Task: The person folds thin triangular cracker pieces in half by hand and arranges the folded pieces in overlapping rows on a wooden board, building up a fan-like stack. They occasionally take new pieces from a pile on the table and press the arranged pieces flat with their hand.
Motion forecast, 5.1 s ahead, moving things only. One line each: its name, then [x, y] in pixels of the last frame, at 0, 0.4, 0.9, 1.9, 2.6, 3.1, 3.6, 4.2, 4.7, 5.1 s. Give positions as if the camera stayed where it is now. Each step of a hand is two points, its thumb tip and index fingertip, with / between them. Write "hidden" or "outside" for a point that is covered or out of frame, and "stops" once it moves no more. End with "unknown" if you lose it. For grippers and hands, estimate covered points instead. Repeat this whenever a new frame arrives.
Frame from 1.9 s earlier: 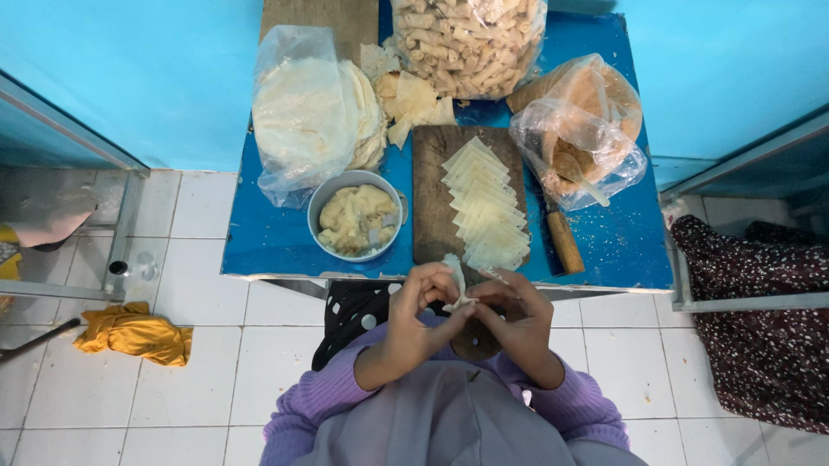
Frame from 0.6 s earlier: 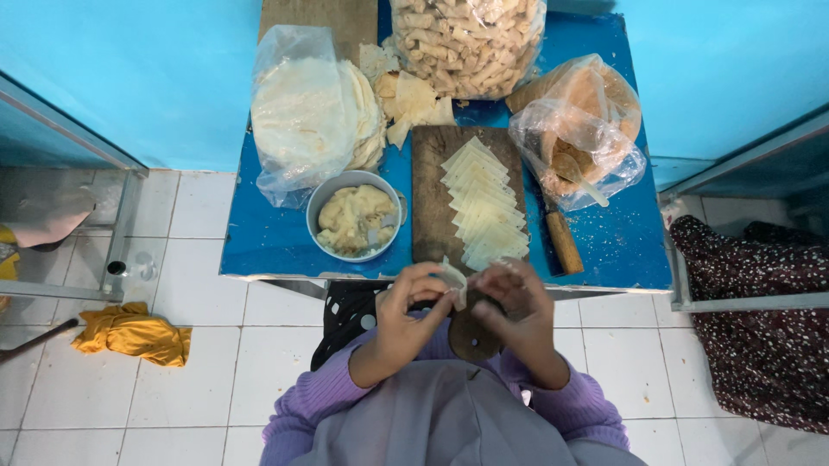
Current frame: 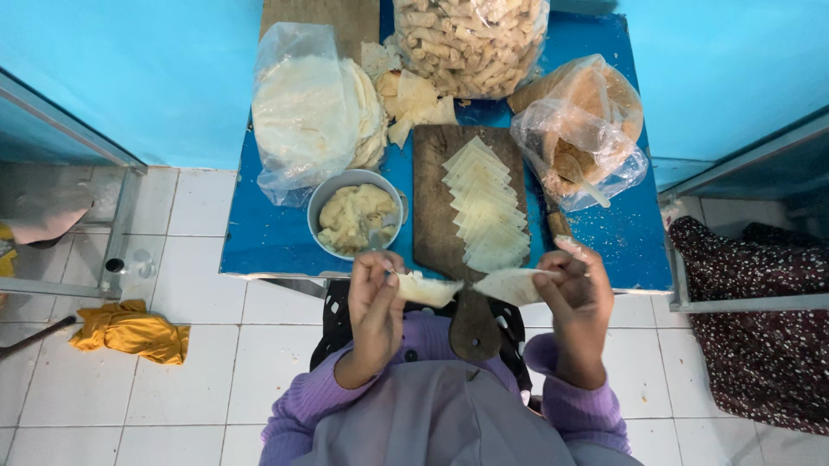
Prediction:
thin triangular pastry sheet: [510, 286] [501, 308] [500, 255] [493, 259] stops
thin triangular pastry sheet: [426, 289] hidden hidden [479, 287] [472, 278] [460, 248] [448, 236] [442, 237] stops
thin triangular pastry sheet: [426, 289] hidden hidden hidden hidden hidden hidden hidden [446, 337] [472, 287]
left hand: [401, 282]/[394, 268] [486, 318]/[489, 294] [472, 282]/[476, 270] [464, 269]/[472, 262] [469, 284]/[479, 234] [445, 247]/[448, 199] [448, 278]/[454, 254] [447, 309]/[443, 296] [437, 334]/[438, 324] [467, 303]/[458, 270]
right hand: [534, 280]/[558, 245] [523, 301]/[532, 264] [529, 266]/[528, 245] [496, 280]/[518, 238] [483, 270]/[493, 210] [477, 248]/[478, 203] [475, 251]/[490, 209] [524, 270]/[531, 244] [501, 298]/[504, 263] [485, 294]/[500, 243]

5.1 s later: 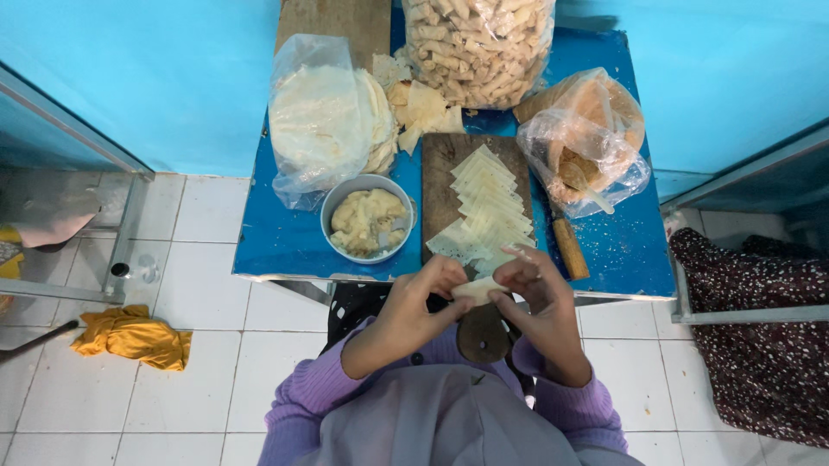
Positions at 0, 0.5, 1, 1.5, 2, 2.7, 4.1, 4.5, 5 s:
light blue bowl of paste: [367, 219] [367, 219] [367, 219] [367, 219] [367, 219] [367, 219] [391, 232] stops
thin triangular pastry sheet: [478, 291] [476, 303] [468, 300] [463, 255] [463, 251] [458, 255] hidden hidden hidden
left hand: [474, 307]/[464, 275] [472, 311]/[468, 296] [465, 309]/[453, 299] [449, 267]/[446, 250] [447, 264]/[444, 251] [445, 265]/[449, 243] [403, 261]/[367, 227] [400, 268]/[377, 235] [402, 270]/[379, 238]
right hand: [490, 299]/[505, 248] [486, 306]/[515, 245] [468, 314]/[476, 258] [481, 267]/[494, 227] [481, 258]/[496, 222] [472, 264]/[484, 222] [447, 269]/[410, 251] [425, 269]/[391, 257] [428, 258]/[404, 240]

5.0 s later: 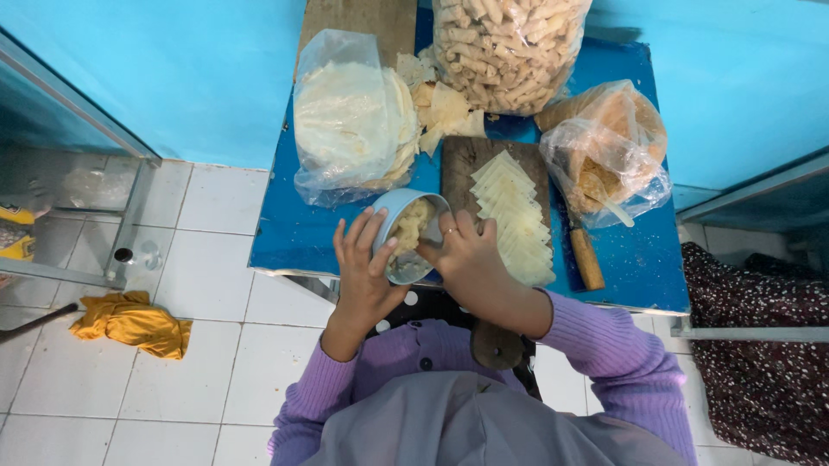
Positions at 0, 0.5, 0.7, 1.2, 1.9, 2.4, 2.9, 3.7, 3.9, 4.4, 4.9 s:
light blue bowl of paste: [411, 236] [410, 235] [409, 236] [409, 236] [400, 232] [403, 238] [406, 238] [372, 217] stops
left hand: [413, 272]/[395, 239] [415, 272]/[395, 239] [418, 273]/[395, 240] [414, 274]/[397, 240] [411, 266]/[373, 228] [411, 273]/[392, 245] [410, 273]/[393, 246] [398, 255]/[326, 206] [402, 270]/[359, 246] [501, 302]/[509, 270] [501, 304]/[505, 270]
right hand: [440, 261]/[417, 241] [447, 258]/[419, 248] [456, 265]/[425, 254] [458, 263]/[437, 246] [466, 271]/[441, 265] [459, 286]/[429, 253] [442, 290]/[411, 264] [502, 265]/[500, 220] [533, 252]/[524, 222] [543, 258]/[521, 245] [514, 276]/[521, 243]

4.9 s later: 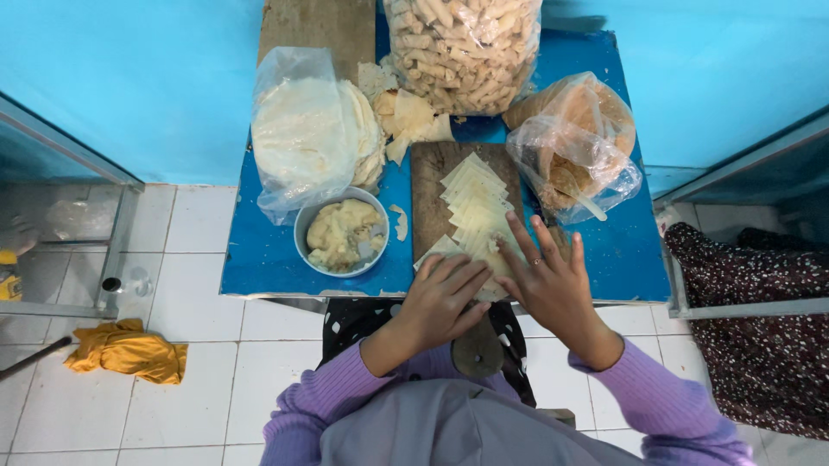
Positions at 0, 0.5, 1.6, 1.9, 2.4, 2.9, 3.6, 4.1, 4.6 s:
left hand: [486, 307]/[488, 272] [485, 305]/[487, 270] [482, 296]/[487, 274] [477, 296]/[485, 277] stops
right hand: [499, 276]/[503, 242] [514, 292]/[499, 261] [503, 245]/[480, 211] [500, 243]/[480, 202] [495, 227]/[478, 182] [483, 204]/[474, 165] [484, 215]/[482, 171] [492, 227]/[478, 190] [498, 224]/[485, 212]

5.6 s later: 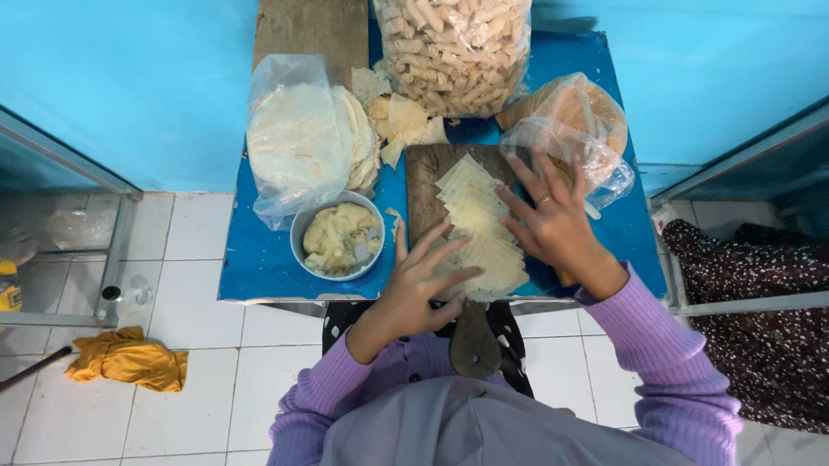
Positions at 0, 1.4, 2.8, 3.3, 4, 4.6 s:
small plastic spoon: [589, 208] [589, 208] [589, 208] [589, 208] [589, 208] [584, 178]
left hand: [459, 296]/[477, 275] [414, 280]/[410, 271] [433, 286]/[435, 265] [434, 287]/[436, 265] [434, 286]/[429, 268] [424, 282]/[407, 267]
right hand: [504, 222]/[501, 194] [442, 259]/[429, 225] [454, 275]/[462, 237] [453, 278]/[451, 233] [588, 203]/[605, 184] [592, 188]/[601, 175]

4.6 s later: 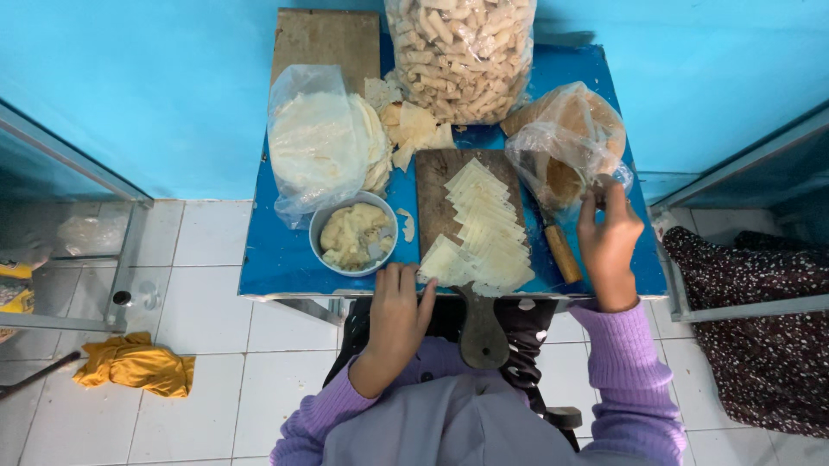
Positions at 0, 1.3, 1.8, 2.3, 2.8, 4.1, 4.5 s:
small plastic spoon: [586, 181] [495, 262] [472, 275] [548, 233] [581, 207] stops
left hand: [432, 282]/[416, 267] [426, 280]/[423, 262] [427, 279]/[417, 257] [426, 280]/[419, 258] [429, 281]/[428, 261] stops
right hand: [593, 191]/[601, 179] [530, 260]/[536, 246] [511, 288]/[516, 284] [574, 251]/[586, 252] [486, 280]/[496, 251] [451, 285]/[452, 258] [453, 284]/[455, 255]

